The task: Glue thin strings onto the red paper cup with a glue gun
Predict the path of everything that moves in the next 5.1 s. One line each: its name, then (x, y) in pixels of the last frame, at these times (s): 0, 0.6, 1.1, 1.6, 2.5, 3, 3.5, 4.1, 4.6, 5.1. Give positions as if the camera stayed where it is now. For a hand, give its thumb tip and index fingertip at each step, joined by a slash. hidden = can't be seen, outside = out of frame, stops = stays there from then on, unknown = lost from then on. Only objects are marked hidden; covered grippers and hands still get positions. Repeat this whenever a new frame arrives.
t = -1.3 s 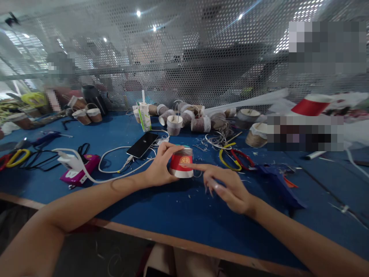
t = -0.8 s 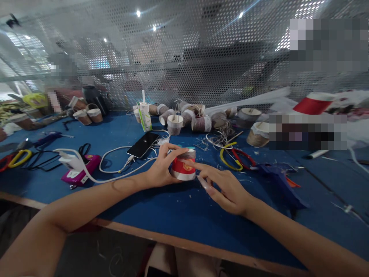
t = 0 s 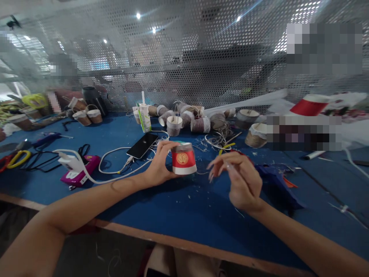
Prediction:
red and white paper cup wrapped with string: (183, 159) (187, 169) (187, 168) (189, 169) (185, 158) (186, 159) (183, 157) stops
blue hot glue gun: (277, 185) (277, 185) (277, 185) (277, 185) (277, 173) (269, 162) (253, 141) (226, 166) stops
left hand: (186, 175)/(178, 145) (184, 194)/(181, 150) (186, 185)/(186, 149) (188, 186)/(184, 147) (186, 175)/(178, 144) (187, 176)/(179, 143) (183, 170)/(178, 142) (182, 168)/(180, 142) stops
right hand: (225, 165)/(220, 171) (194, 186)/(203, 145) (194, 180)/(198, 149) (202, 175)/(200, 150) (255, 169)/(290, 173) unknown

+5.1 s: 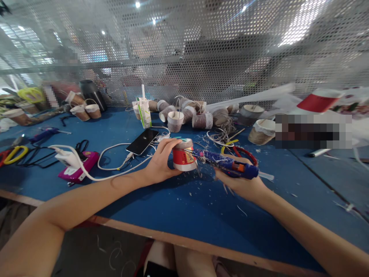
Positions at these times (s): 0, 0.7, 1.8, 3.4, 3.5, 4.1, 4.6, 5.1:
blue hot glue gun: (232, 164) (235, 163) (240, 161) hidden (248, 160) (266, 179) stops
left hand: (183, 167)/(182, 141) (183, 165)/(181, 139) (183, 164)/(178, 138) (183, 166)/(176, 138) (183, 166)/(177, 138) (183, 167)/(177, 140) (183, 165)/(177, 140) (175, 157)/(174, 139)

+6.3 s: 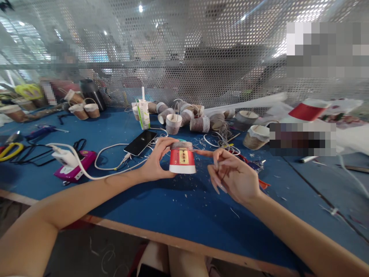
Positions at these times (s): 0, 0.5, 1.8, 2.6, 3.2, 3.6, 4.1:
red and white paper cup wrapped with string: (182, 158) (182, 161) (184, 161) (181, 158) (184, 161) (186, 166) (186, 167)
left hand: (179, 173)/(178, 142) (178, 174)/(182, 145) (181, 172)/(182, 146) (179, 169)/(180, 144) (180, 170)/(183, 147) (181, 178)/(181, 149) (181, 181)/(181, 150)
right hand: (218, 163)/(219, 162) (210, 177)/(208, 169) (213, 173)/(213, 169) (210, 170)/(211, 167) (205, 174)/(208, 175) (220, 164)/(220, 163) (226, 175)/(222, 169)

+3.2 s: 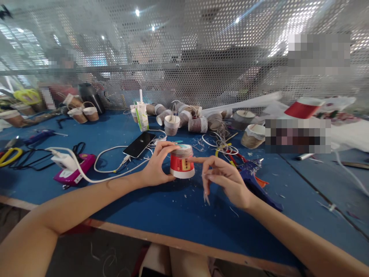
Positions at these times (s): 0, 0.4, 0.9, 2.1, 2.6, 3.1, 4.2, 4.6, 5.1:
red and white paper cup wrapped with string: (182, 162) (184, 167) (185, 167) (188, 168) (185, 159) (175, 147) (179, 152) (181, 155) (182, 155)
blue hot glue gun: (254, 182) (254, 182) (254, 182) (254, 182) (254, 182) (254, 182) (286, 157) (237, 153) (224, 161)
left hand: (179, 171)/(181, 147) (180, 178)/(179, 150) (181, 182)/(179, 151) (183, 188)/(179, 145) (181, 169)/(176, 145) (173, 154)/(166, 134) (176, 160)/(170, 138) (175, 164)/(176, 141) (178, 165)/(176, 141)
right hand: (204, 174)/(206, 175) (218, 164)/(217, 162) (224, 174)/(220, 168) (195, 181)/(203, 148) (193, 175)/(200, 142) (200, 181)/(189, 172) (259, 160)/(263, 171) (215, 157)/(219, 169) (203, 166)/(215, 183)

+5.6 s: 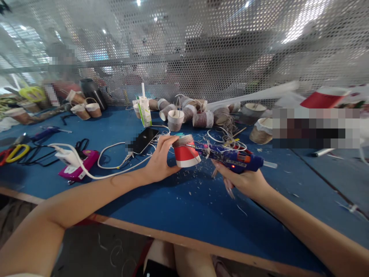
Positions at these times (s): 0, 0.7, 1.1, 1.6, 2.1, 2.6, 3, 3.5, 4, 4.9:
red and white paper cup wrapped with string: (186, 152) (187, 151) (186, 150) (185, 150) (185, 150) (184, 147) (187, 151) (188, 154) (191, 156) (192, 160)
blue hot glue gun: (235, 158) (236, 158) (238, 157) (238, 155) (237, 154) (244, 161) (256, 162) stops
left hand: (182, 162)/(180, 137) (182, 162)/(180, 137) (182, 161)/(179, 136) (183, 160)/(178, 135) (185, 161)/(178, 135) (183, 161)/(174, 132) (182, 164)/(180, 136) (186, 168)/(181, 138) (186, 173)/(185, 141) (186, 174)/(187, 142)
right hand: (211, 162)/(224, 180) (211, 162)/(222, 176) (212, 161)/(223, 173) (216, 160)/(225, 171) (217, 159)/(227, 171) (229, 164)/(251, 161) (213, 186)/(210, 173) (225, 161)/(215, 167) (243, 144)/(239, 152) (244, 143)/(239, 158)

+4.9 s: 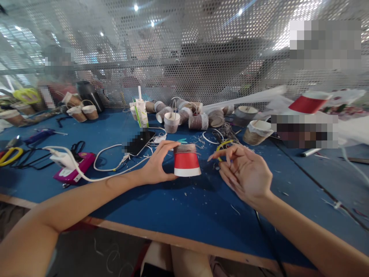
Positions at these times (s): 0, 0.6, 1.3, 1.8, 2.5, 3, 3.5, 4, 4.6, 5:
left hand: (181, 174)/(182, 143) (182, 172)/(182, 145) (179, 170)/(183, 145) (178, 169)/(186, 151) (179, 169)/(184, 153) (177, 169)/(185, 152) (179, 170)/(186, 151) (180, 174)/(186, 152) (181, 173)/(184, 147) (181, 173)/(184, 148)
right hand: (236, 144)/(231, 159) (233, 143)/(228, 160) (231, 151)/(224, 167) (225, 155)/(219, 172) (225, 151)/(216, 168) (228, 148)/(222, 165) (220, 153)/(212, 169) (222, 156)/(216, 175) (225, 162)/(216, 177) (225, 163)/(218, 176)

